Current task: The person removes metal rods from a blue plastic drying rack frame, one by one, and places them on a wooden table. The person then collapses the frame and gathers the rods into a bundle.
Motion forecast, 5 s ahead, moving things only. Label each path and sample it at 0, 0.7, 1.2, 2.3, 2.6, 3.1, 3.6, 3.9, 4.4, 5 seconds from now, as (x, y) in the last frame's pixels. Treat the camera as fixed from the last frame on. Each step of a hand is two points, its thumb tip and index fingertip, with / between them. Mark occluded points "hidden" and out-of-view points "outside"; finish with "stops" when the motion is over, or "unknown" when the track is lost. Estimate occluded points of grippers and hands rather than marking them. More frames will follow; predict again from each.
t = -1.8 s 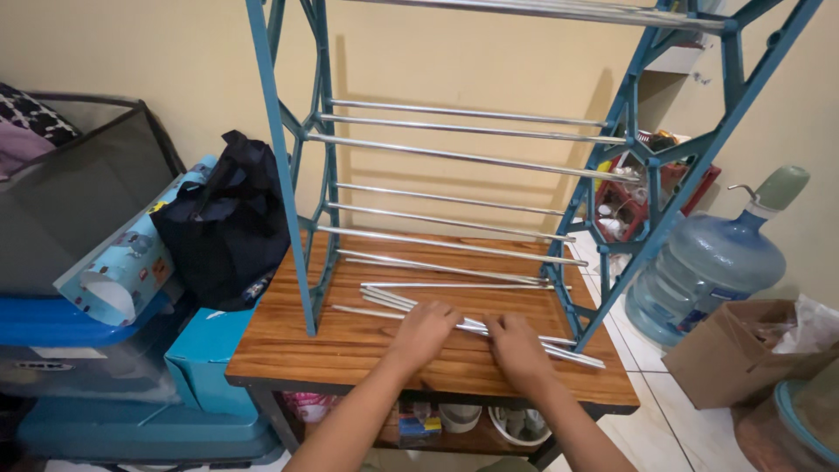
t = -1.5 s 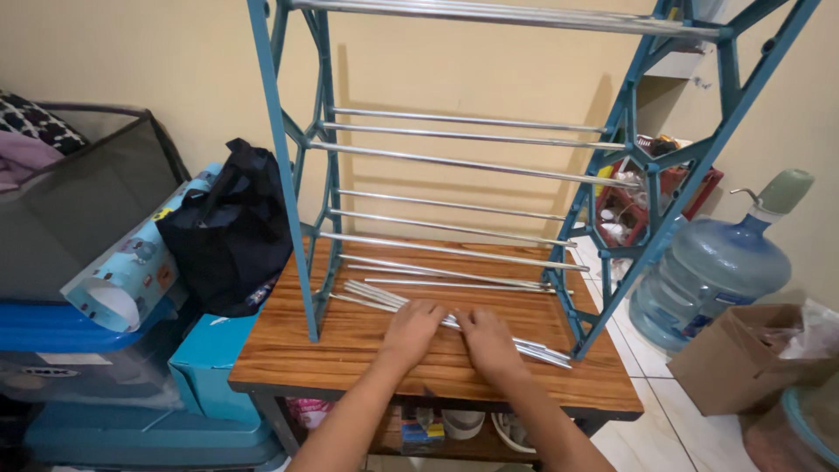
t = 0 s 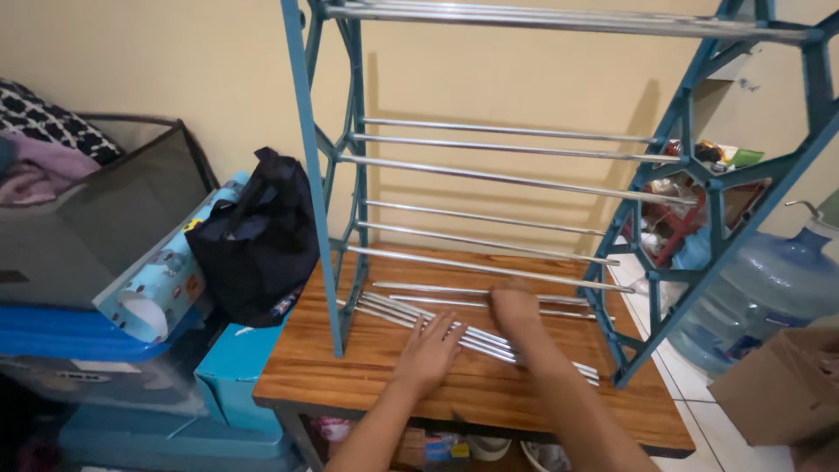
pair of silver metal rods: (482, 294) (475, 313) (475, 316) (476, 328) (476, 328) (476, 328) (476, 328) (476, 328) hidden hidden
silver metal rod: (485, 269) (485, 269) (485, 269) (493, 279) (489, 280) (483, 289) (491, 309) (488, 316) hidden hidden
left hand: (457, 350)/(462, 326) (459, 347)/(464, 325) (460, 348)/(463, 324) (348, 284)/(299, 251) (333, 276)/(333, 264) (332, 276)/(335, 264) (332, 281)/(337, 263) (331, 274)/(338, 265) (339, 250)/(327, 244) (327, 253)/(327, 244)
right hand: (499, 303)/(499, 302) (477, 322)/(478, 311) (494, 320)/(485, 305) (402, 276)/(399, 256) (385, 273)/(394, 264) (381, 273)/(389, 268) (411, 294)/(399, 284) (407, 317)/(405, 316) (380, 272)/(380, 257) (370, 238)/(376, 237)

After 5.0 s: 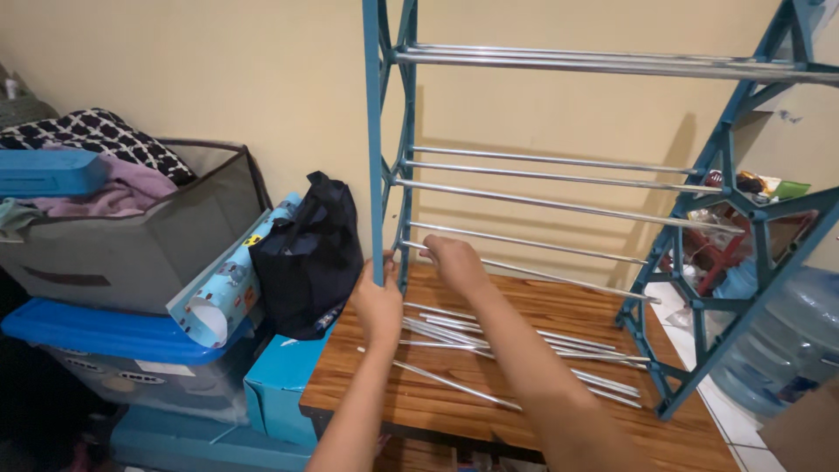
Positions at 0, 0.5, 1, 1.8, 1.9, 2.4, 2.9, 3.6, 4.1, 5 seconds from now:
bunch of silver metal rods: (518, 359) (518, 359) (518, 359) (519, 359) (519, 360) (519, 359) (503, 352) stops
silver metal rod: (528, 271) (539, 300) (522, 327) hidden hidden hidden hidden hidden hidden hidden
right hand: (425, 252)/(431, 251) (441, 289)/(442, 284) (428, 324)/(421, 317) (449, 353)/(449, 344) (448, 350)/(447, 338) (447, 358)/(445, 325) (460, 330)/(464, 303) (503, 244)/(497, 243) (501, 246)/(499, 243) (493, 248)/(496, 249)

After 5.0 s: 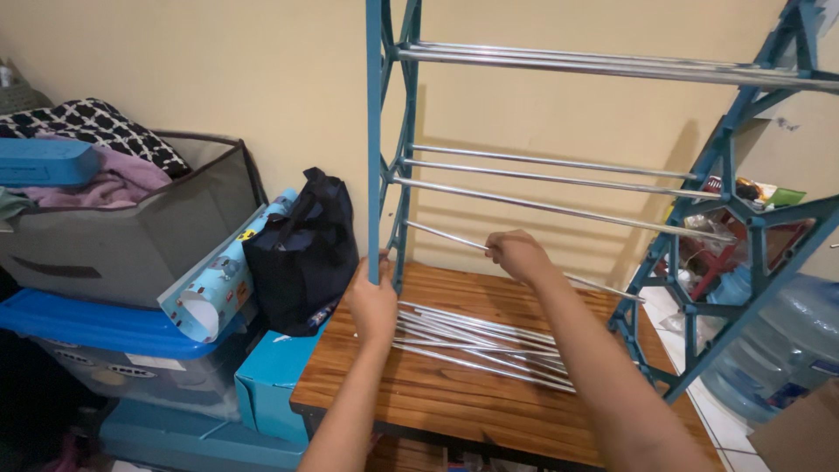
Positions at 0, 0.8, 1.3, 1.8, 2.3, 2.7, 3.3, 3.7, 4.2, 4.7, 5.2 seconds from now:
silver metal rod: (524, 261) (533, 299) (515, 338) hidden hidden hidden hidden hidden hidden hidden hidden
silver metal rod: (561, 210) (561, 210) (561, 210) (561, 210) (557, 210) (558, 202) (563, 201) (556, 199) (558, 226) (557, 197) (560, 212)
left hand: (386, 258)/(383, 252) (384, 259)/(381, 252) (383, 259)/(380, 253) (383, 250)/(368, 240) (379, 203)/(369, 174) (379, 203)/(370, 174) (384, 163)/(357, 140) (372, 154)/(371, 156) stops
right hand: (489, 250)/(492, 251) (491, 288)/(494, 285) (469, 329)/(472, 330) (439, 239)/(442, 230) (413, 197)/(419, 183) (413, 190)/(417, 183) (405, 190)/(418, 181) (402, 190)/(407, 184) (404, 192)/(408, 185) (404, 184)/(400, 176) (404, 191)/(422, 189)

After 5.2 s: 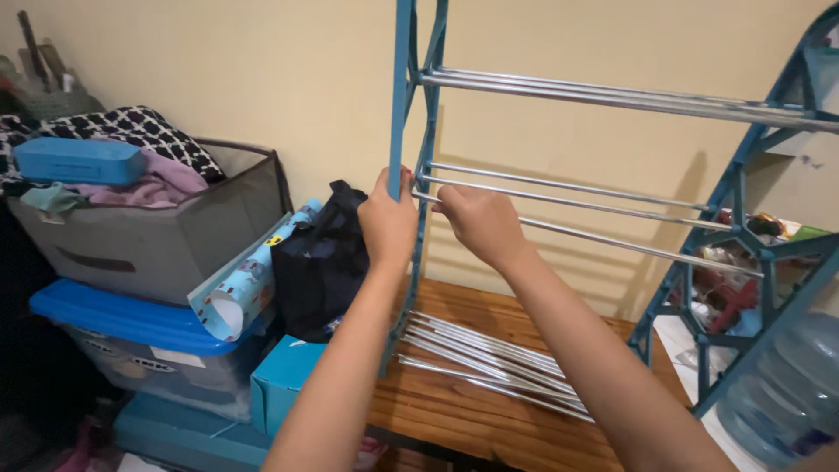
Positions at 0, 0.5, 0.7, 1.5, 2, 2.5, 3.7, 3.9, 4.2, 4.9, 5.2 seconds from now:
silver metal rod: (583, 235) (580, 239) (583, 231) (566, 265) (516, 366) (513, 364) hidden hidden hidden hidden hidden
silver metal rod: (574, 202) (574, 202) (574, 202) (574, 202) (574, 202) (574, 202) (578, 205) (568, 211) (569, 233) (569, 208) (575, 218)
right hand: (435, 206)/(451, 206) (440, 202)/(444, 208) (440, 207)/(453, 201) (466, 228)/(461, 225) (432, 329)/(425, 317) (445, 337)/(435, 330) (444, 188)/(453, 187) (441, 202)/(447, 199) (449, 243)/(453, 229) (463, 207)/(457, 195) (522, 223)/(491, 209)

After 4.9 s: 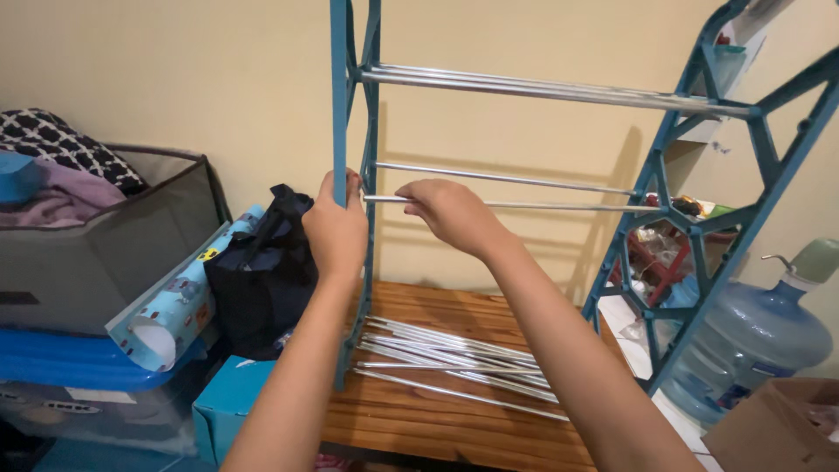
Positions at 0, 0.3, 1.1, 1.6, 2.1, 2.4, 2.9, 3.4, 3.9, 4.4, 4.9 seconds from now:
silver metal rod: (511, 205) (519, 214) (520, 213) (510, 208) (479, 299) (478, 325) (464, 314) stops
silver metal rod: (506, 178) (506, 178) (506, 178) (506, 178) (506, 178) (506, 178) (506, 178) (510, 193) (502, 203) (483, 303) (484, 332)
right hand: (411, 207)/(404, 195) (471, 219)/(440, 207) (447, 217)/(446, 212) (433, 218)/(439, 212) (417, 291)/(399, 279) (437, 321)/(423, 313) (427, 321)/(426, 312) (406, 172)/(394, 162) (405, 183)/(399, 181) (393, 300)/(380, 293) (405, 336)/(397, 333)

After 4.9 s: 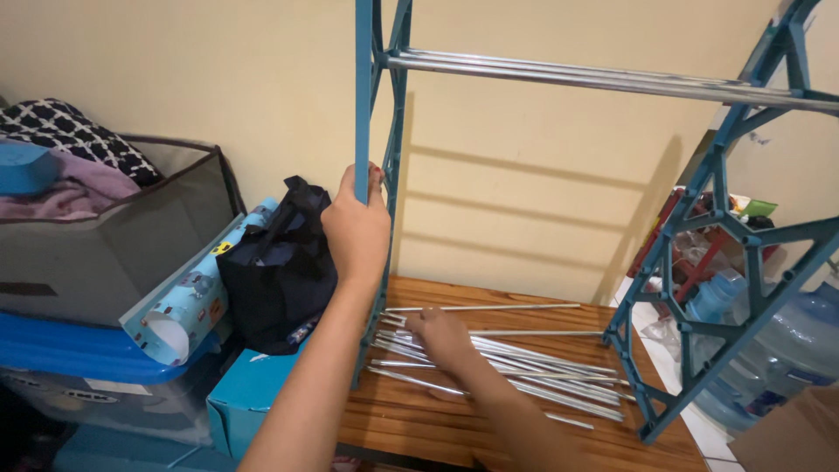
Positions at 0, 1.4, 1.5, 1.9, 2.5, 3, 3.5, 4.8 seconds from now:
blue plastic rack frame: (544, 214) (548, 233) (553, 231) (549, 231) (544, 226) (540, 214) (540, 213) (551, 209)
silver metal rod: (501, 333) (486, 316) stops
left hand: (378, 168)/(373, 171) (365, 88)/(367, 70) (367, 90)/(371, 79) (361, 90)/(357, 64) (380, 60)/(370, 39) (374, 65)/(347, 39) (408, 72)/(407, 72) (601, 126)/(620, 80)
right hand: (418, 333)/(410, 330) (430, 76)/(424, 78) (431, 72)/(426, 77) (415, 75)/(433, 71) (452, 93)/(460, 79) (782, 19)/outside outside outside

